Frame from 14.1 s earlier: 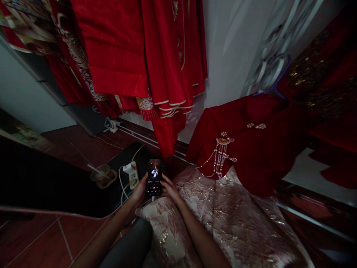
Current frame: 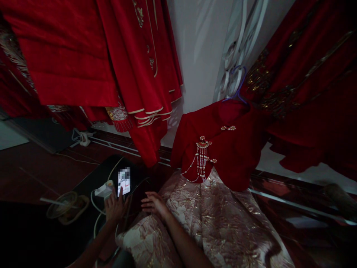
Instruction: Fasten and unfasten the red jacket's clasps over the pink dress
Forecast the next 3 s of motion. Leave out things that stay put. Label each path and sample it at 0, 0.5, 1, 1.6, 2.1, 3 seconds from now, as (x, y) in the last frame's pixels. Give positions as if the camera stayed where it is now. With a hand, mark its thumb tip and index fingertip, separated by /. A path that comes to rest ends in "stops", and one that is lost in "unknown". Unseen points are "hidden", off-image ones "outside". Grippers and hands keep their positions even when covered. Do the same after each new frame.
left hand: (127, 197)/(121, 188) (132, 189)/(119, 182) (131, 183)/(117, 177) (130, 184)/(118, 179) (131, 186)/(120, 181) (131, 187)/(119, 182)

